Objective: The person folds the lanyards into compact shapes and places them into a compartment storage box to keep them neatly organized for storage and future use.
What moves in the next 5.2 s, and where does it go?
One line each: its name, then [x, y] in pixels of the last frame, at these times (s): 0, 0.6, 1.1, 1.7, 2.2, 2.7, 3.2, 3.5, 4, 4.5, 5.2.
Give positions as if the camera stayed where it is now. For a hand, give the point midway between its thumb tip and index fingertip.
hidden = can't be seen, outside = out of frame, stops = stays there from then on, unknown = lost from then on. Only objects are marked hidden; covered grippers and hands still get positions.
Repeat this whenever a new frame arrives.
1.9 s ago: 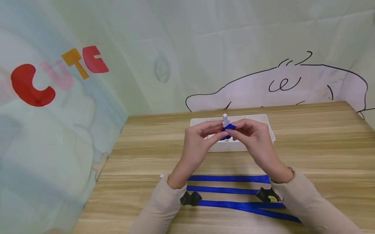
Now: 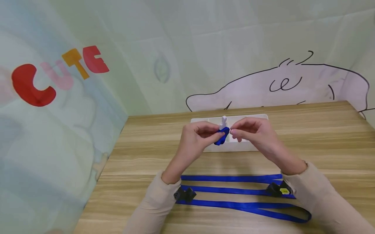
blue lanyard with white clip: [223, 135] [209, 130] [199, 126] [198, 126] [200, 128] [203, 131] [202, 136] [204, 137] [204, 140] [204, 139] [201, 137]
left hand: [216, 132] [201, 127] [191, 124] [190, 124] [192, 127] [195, 129] [196, 132] [196, 134] [197, 134] [198, 131] [192, 128]
right hand: [224, 131] [244, 121] [256, 117] [258, 121] stops

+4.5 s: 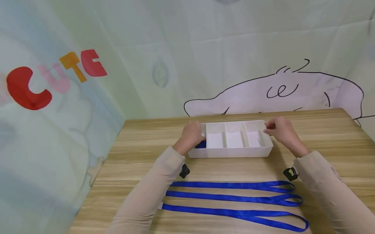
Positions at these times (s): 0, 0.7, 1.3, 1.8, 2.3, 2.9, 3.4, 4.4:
left hand: [196, 135] [190, 132] [182, 140] [177, 149] [172, 160] [169, 170] [165, 174] [163, 180]
right hand: [256, 128] [255, 129] [256, 129] [255, 129] [255, 128] [259, 132] [268, 157] [279, 184]

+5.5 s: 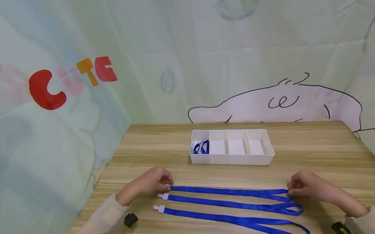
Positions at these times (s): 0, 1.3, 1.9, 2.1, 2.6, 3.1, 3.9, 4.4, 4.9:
blue lanyard with white clip: [230, 191] [230, 189] [229, 187] [229, 187] [228, 187] [229, 183] [229, 176] [228, 174] [227, 175]
left hand: [165, 186] [162, 185] [161, 183] [161, 182] [161, 181] [164, 176] [160, 171] [160, 164] [162, 157]
right hand: [280, 192] [282, 191] [283, 187] [283, 185] [282, 183] [282, 179] [285, 182] [285, 180] [283, 179]

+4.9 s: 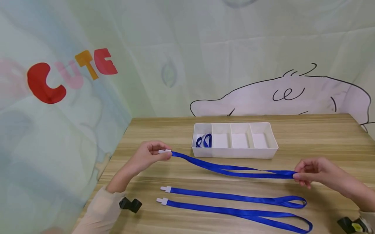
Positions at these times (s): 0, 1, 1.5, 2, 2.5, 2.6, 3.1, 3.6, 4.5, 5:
blue lanyard with white clip: [229, 170] [231, 172] [232, 176] [232, 178] [231, 178] [230, 180] [231, 168] [235, 168] [234, 171] [234, 171]
left hand: [164, 152] [180, 149] [192, 150] [206, 149] [217, 152] [218, 152] [222, 153] [222, 152] [222, 153] [218, 152]
right hand: [286, 174] [276, 167] [266, 163] [252, 158] [238, 157] [235, 157] [227, 157] [225, 156] stops

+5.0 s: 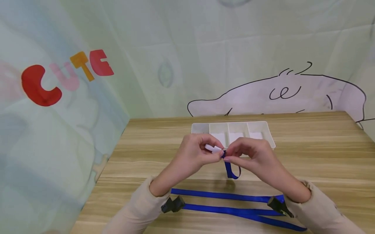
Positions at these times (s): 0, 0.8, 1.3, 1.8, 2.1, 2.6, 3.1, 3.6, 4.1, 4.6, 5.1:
blue lanyard with white clip: [231, 171] [222, 155] [223, 150] [223, 146] [219, 148] [217, 148] [218, 150] stops
left hand: [215, 152] [208, 136] [207, 131] [195, 129] [188, 131] [176, 137] [176, 141] stops
right hand: [219, 156] [223, 160] [220, 160] [228, 156] [229, 158] [240, 157] [244, 159] [247, 164] [246, 159] stops

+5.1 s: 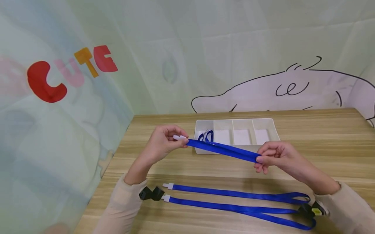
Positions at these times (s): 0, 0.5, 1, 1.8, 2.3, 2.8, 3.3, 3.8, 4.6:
blue lanyard with white clip: [221, 150] [222, 146] [228, 143] [230, 136] [229, 132] [231, 131] [234, 130] [236, 135] [234, 140]
left hand: [181, 139] [182, 138] [192, 136] [214, 141] [223, 143] [224, 142] [225, 141] [224, 144] [220, 138]
right hand: [250, 158] [246, 158] [248, 155] [235, 150] [227, 146] [225, 146] [225, 144] [226, 145] [221, 143]

